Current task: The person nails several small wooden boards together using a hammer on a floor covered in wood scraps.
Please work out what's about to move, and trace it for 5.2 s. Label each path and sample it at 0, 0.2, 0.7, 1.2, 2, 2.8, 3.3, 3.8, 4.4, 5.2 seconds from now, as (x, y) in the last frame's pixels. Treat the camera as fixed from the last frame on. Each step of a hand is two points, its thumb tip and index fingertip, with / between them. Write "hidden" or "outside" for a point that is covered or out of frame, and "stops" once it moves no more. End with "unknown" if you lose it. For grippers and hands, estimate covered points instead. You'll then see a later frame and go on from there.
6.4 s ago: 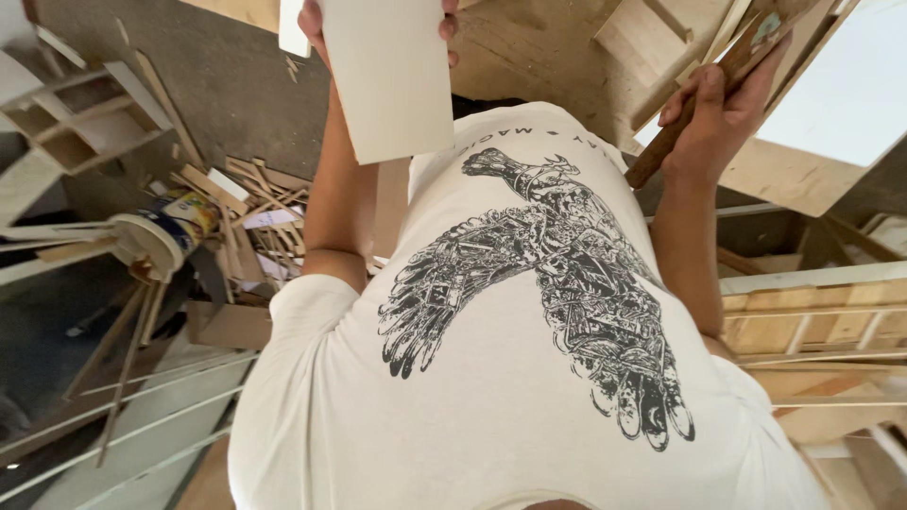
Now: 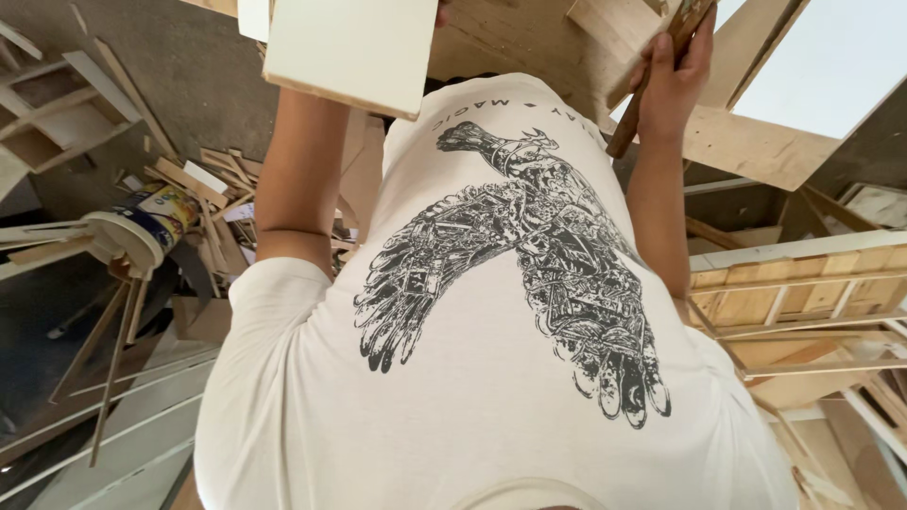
wooden-handled hammer: (660, 68) (647, 67) (629, 53) (558, 33) (623, 73) (675, 39) stops
white and plywood board assembly: hidden (352, 38) outside outside outside outside outside outside outside outside
right hand: (663, 38)/outside (655, 37)/(694, 0) (636, 5)/outside outside outside outside unknown

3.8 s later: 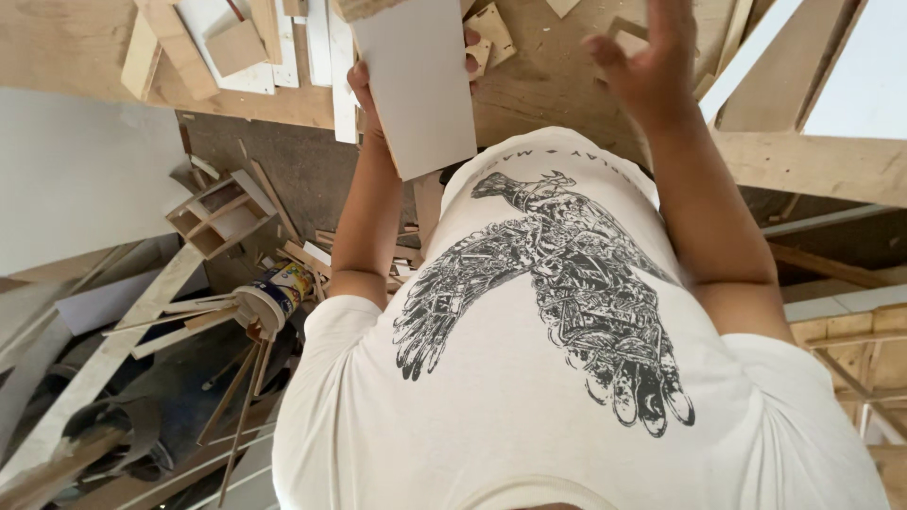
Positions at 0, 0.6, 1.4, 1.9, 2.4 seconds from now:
white and plywood board assembly: (414, 74) (467, 65) (506, 50) (495, 48) (407, 62)
left hand: (368, 66)/(454, 32) (417, 81)/(492, 59) (463, 129)/(477, 49) (464, 126)/(504, 73) (334, 36)/outside
right hand: (602, 50)/outside (524, 78)/outside (538, 42)/(571, 12) (493, 60)/outside (707, 2)/outside

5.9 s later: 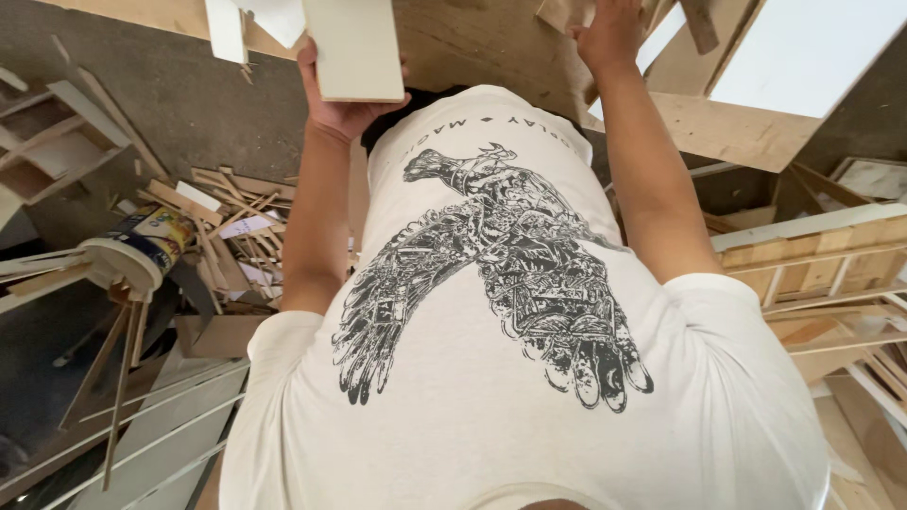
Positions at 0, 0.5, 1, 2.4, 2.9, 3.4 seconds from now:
white and plywood board assembly: (354, 45) (415, 52) (438, 53) (433, 46) (419, 30) (405, 13)
small rectangular plywood piece: (564, 14) (529, 27) (482, 44) (550, 52) (535, 47) (515, 49)
left hand: (303, 42)/(382, 35) (362, 18)/(434, 30) (393, 11)/(455, 26) (418, 27)/(430, 14) unknown

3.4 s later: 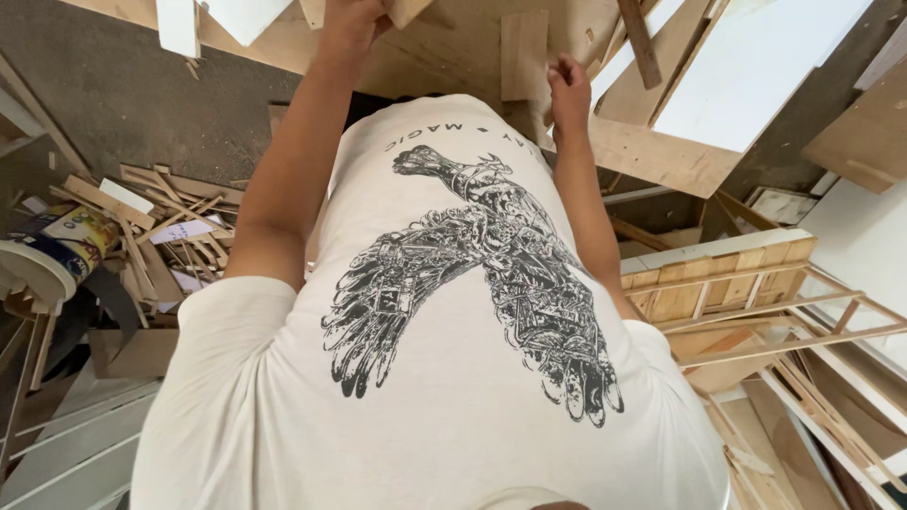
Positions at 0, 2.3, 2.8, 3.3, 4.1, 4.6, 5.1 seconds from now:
white and plywood board assembly: (407, 10) outside outside outside outside (528, 74) (475, 70)
left hand: outside (388, 34)/(386, 7) (385, 35)/(383, 9) (391, 37)/(390, 9) (469, 60)/(473, 44) (527, 117)/(536, 63) (486, 34)/outside

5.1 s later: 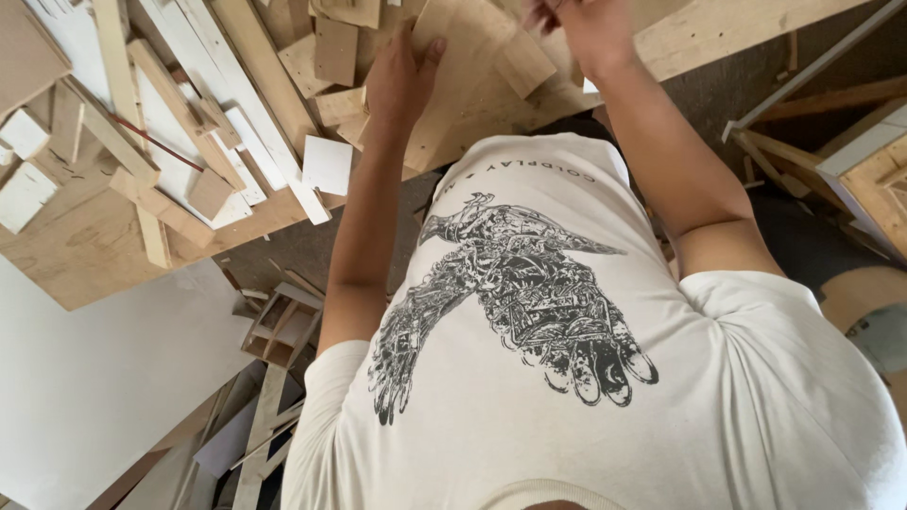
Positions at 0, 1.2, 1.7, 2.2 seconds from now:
white and plywood board assembly: (453, 71) hidden hidden (422, 82)
right hand: outside/(545, 2) (489, 42)/(494, 43) unknown

